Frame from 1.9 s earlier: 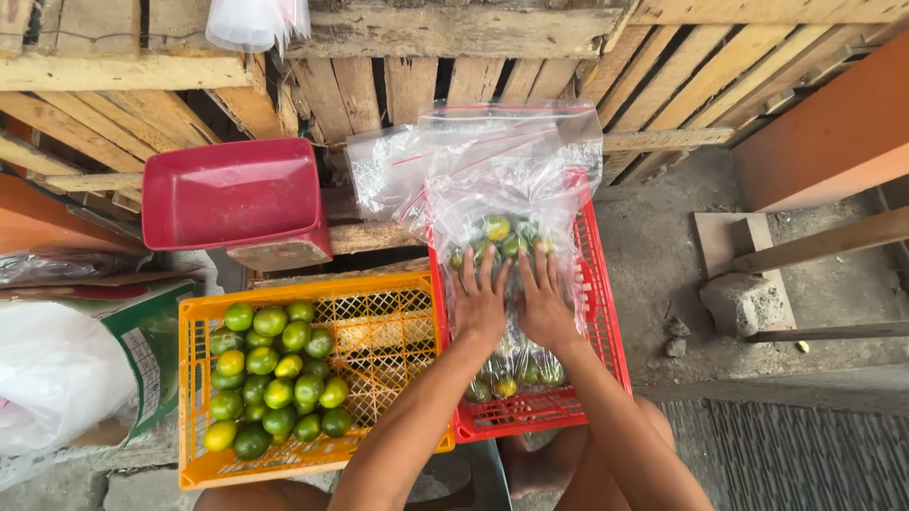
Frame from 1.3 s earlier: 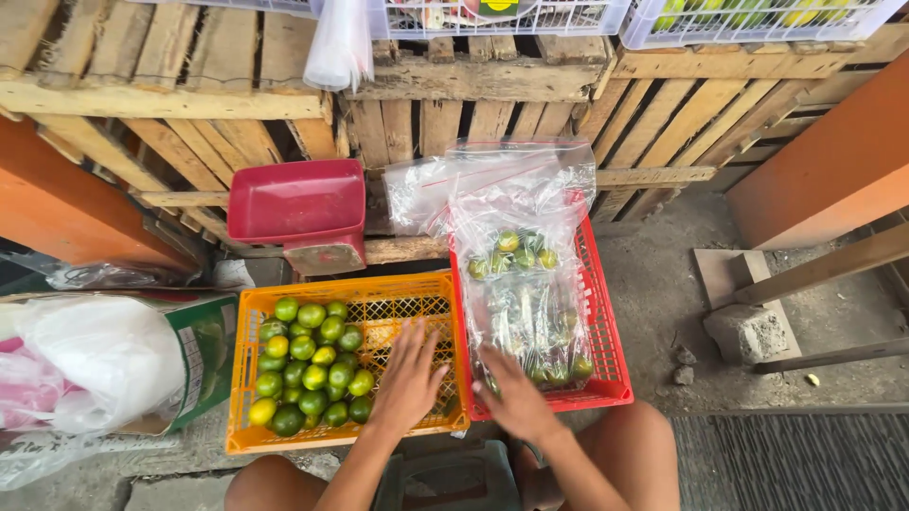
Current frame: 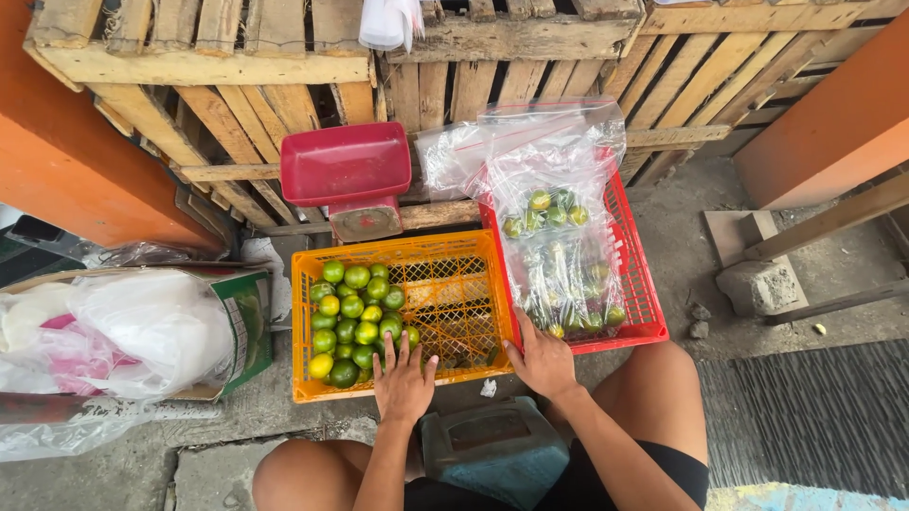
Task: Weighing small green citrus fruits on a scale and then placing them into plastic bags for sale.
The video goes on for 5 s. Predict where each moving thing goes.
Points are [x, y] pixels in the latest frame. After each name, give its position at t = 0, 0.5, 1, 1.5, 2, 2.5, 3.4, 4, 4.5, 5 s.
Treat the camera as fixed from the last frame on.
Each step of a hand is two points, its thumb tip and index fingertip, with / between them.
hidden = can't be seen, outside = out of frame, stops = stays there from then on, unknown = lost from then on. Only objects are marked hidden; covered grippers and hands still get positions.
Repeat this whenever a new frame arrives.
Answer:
green citrus fruit: hidden hidden hidden [387, 325] [375, 246] [341, 172] [348, 180] stops
yellow-green citrus fruit: hidden hidden hidden hidden hidden hidden [329, 311] [334, 163] [305, 173] [305, 173]
left hand: [436, 357]/[419, 346] [433, 357]/[419, 353] [430, 357]/[421, 359] [422, 360]/[421, 368] [421, 361]/[414, 368] [422, 361]/[415, 369] [422, 364]/[419, 370] [419, 365]/[415, 377] [424, 362]/[418, 361] [423, 363]/[424, 372]
right hand: [507, 341]/[517, 308] [508, 341]/[515, 308] [491, 326]/[503, 285] [377, 336]/[386, 315] [363, 251]/[360, 237] [350, 175]/[337, 159] [359, 324]/[357, 302] [364, 169]/[370, 149] [385, 335]/[396, 314] [389, 277]/[389, 273]

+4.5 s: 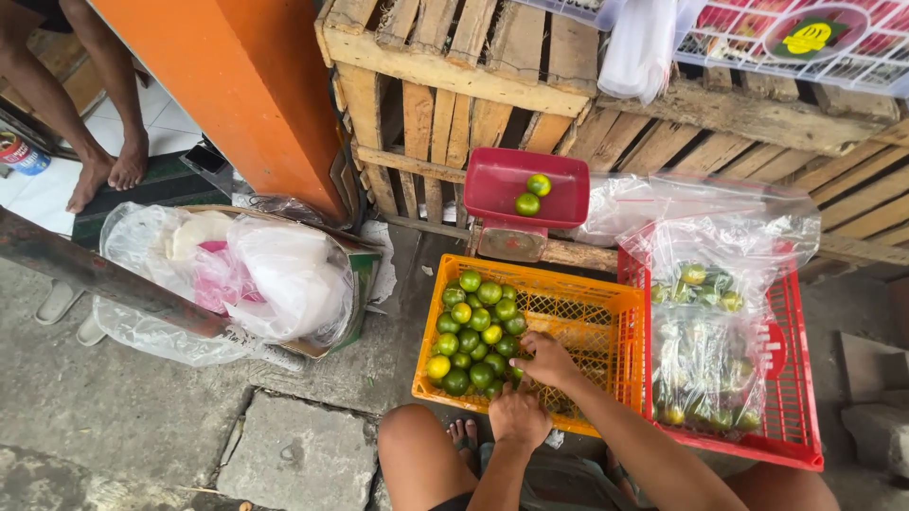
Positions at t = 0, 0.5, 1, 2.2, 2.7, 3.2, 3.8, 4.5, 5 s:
green citrus fruit: hidden hidden hidden hidden hidden [552, 257] [502, 178] stops
dark green citrus fruit: hidden hidden hidden hidden hidden hidden [483, 377] [490, 384] [562, 222]
left hand: [543, 401]/[532, 397] [544, 403]/[537, 411] [545, 406]/[538, 416] [545, 401]/[538, 405] [514, 393]/[509, 394] [462, 355]/[437, 303] [468, 352]/[438, 308] [465, 351]/[438, 318] [467, 348]/[440, 316]
right hand: [510, 362]/[521, 343] [535, 308]/[533, 304] [557, 377]/[543, 343] [535, 336]/[521, 330] [512, 401]/[517, 394] [550, 255]/[551, 247] [507, 312]/[498, 298] [476, 399]/[484, 374] [545, 233]/[560, 205]

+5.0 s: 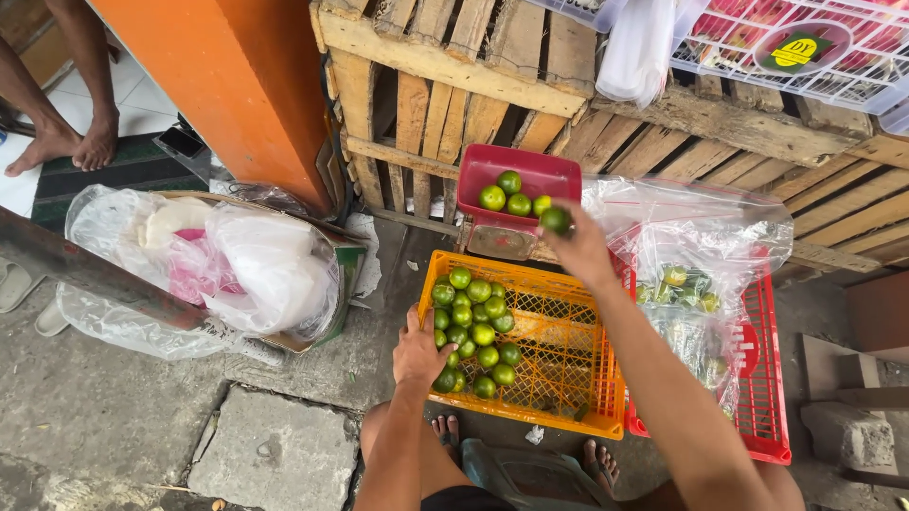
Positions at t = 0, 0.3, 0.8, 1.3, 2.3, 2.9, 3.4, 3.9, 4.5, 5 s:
dark green citrus fruit: [555, 220] [539, 188] stops
green citrus fruit: [503, 375] [503, 375] [524, 387] [524, 264] [515, 180] stops
right hand: [537, 230]/[553, 203] [557, 211]/[566, 198] [504, 399]/[513, 383] [514, 264]/[517, 248] [511, 204]/[504, 183] [511, 206]/[501, 189] [514, 206]/[508, 189] [538, 219]/[543, 208] [531, 208]/[542, 201] [541, 202]/[545, 200]

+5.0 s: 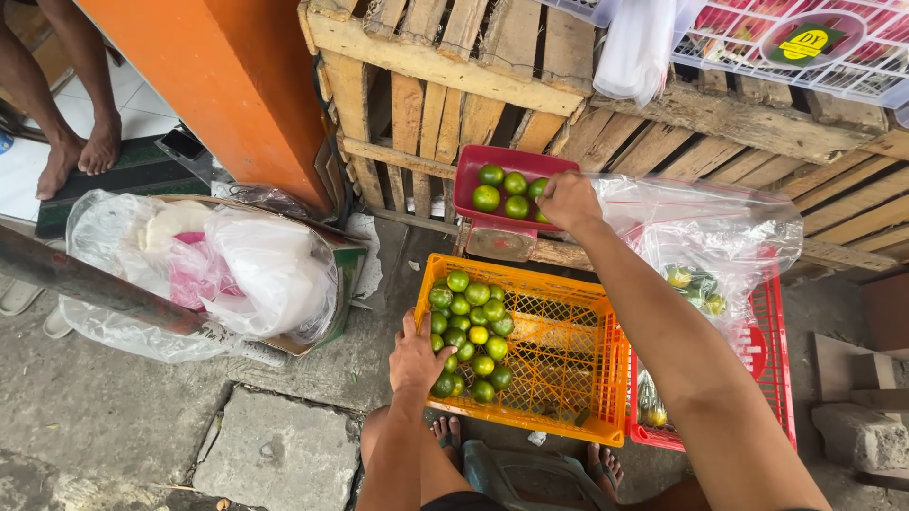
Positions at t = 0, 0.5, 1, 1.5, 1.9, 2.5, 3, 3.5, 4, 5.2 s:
clear plastic zip bag: hidden hidden [613, 208] [613, 208] [609, 208] [640, 200] [775, 163] [643, 377] [747, 415] [661, 427]
left hand: [452, 348]/[425, 316] [452, 349]/[424, 317] [453, 345]/[424, 314] [456, 348]/[427, 314] [458, 347]/[427, 314] [458, 347]/[428, 314] [459, 352]/[431, 317] [562, 344]/[498, 288] [575, 364]/[559, 332] [560, 469]/[553, 472]
right hand: [540, 202]/[544, 200] [548, 216]/[538, 217] [614, 226]/[611, 222] [554, 238]/[559, 245] [555, 238]/[569, 252] [625, 172]/[614, 190] [900, 206]/[900, 245] [755, 469]/[743, 451] outside [611, 510]/[639, 509]

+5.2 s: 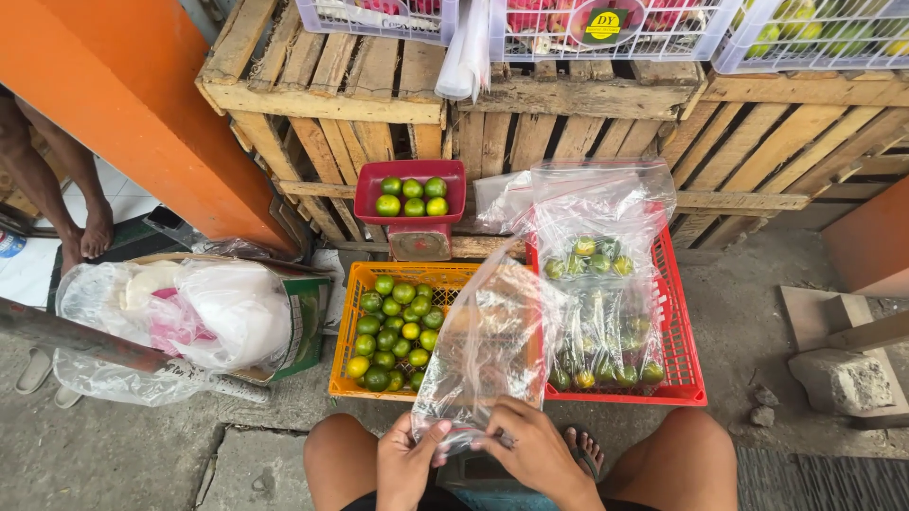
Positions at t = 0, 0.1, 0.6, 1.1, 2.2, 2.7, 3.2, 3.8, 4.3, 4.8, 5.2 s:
clear plastic zip bag: [486, 355] [477, 362] [482, 396] [475, 372] [506, 366] [507, 351] [525, 357] [510, 365] [497, 342] [525, 343] [522, 375]
left hand: [445, 422]/[441, 426] [430, 419]/[421, 440] [432, 413]/[429, 408] [386, 412]/[378, 393] [418, 386]/[410, 374] [412, 373]/[414, 371] [423, 377]/[417, 371] [410, 373]/[406, 373] [409, 381]/[400, 385] [436, 386]/[427, 368] [440, 393]/[431, 388]
right hand: [472, 442]/[495, 437] [472, 450]/[484, 447] [487, 417]/[477, 408] [555, 403]/[576, 402] [601, 368]/[592, 372] [604, 350]/[603, 333] [621, 363]/[627, 344] [604, 355]/[597, 362] [593, 380]/[586, 351] [618, 366]/[626, 339] [611, 382]/[618, 381]

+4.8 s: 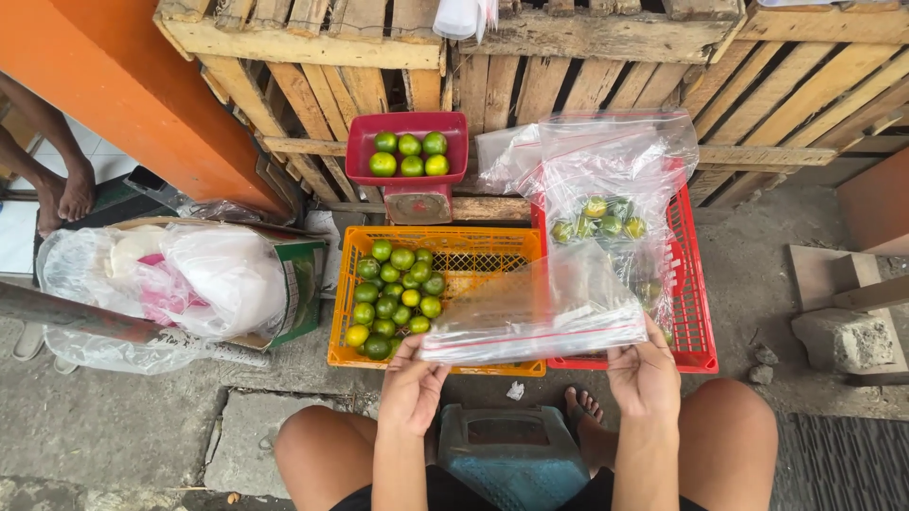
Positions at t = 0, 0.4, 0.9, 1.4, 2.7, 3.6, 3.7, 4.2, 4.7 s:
clear plastic zip bag: [533, 312] [529, 347] [521, 351] [511, 322] [535, 366] [520, 354] [520, 350] [504, 323] [530, 342]
left hand: [438, 355]/[429, 338] [443, 363]/[433, 359] [417, 355]/[416, 360] [411, 342]/[395, 340] [444, 378]/[432, 407] [439, 379]/[430, 355] [443, 368]/[423, 351] [407, 348]/[394, 343] [454, 381]/[451, 380]
right hand: [630, 335]/[638, 306] [622, 351]/[630, 350] [620, 327]/[618, 341] [625, 349]/[622, 321] [627, 337]/[627, 347] [625, 366]/[607, 315] [602, 368]/[608, 312] [605, 346]/[606, 336] [615, 333]/[613, 318]

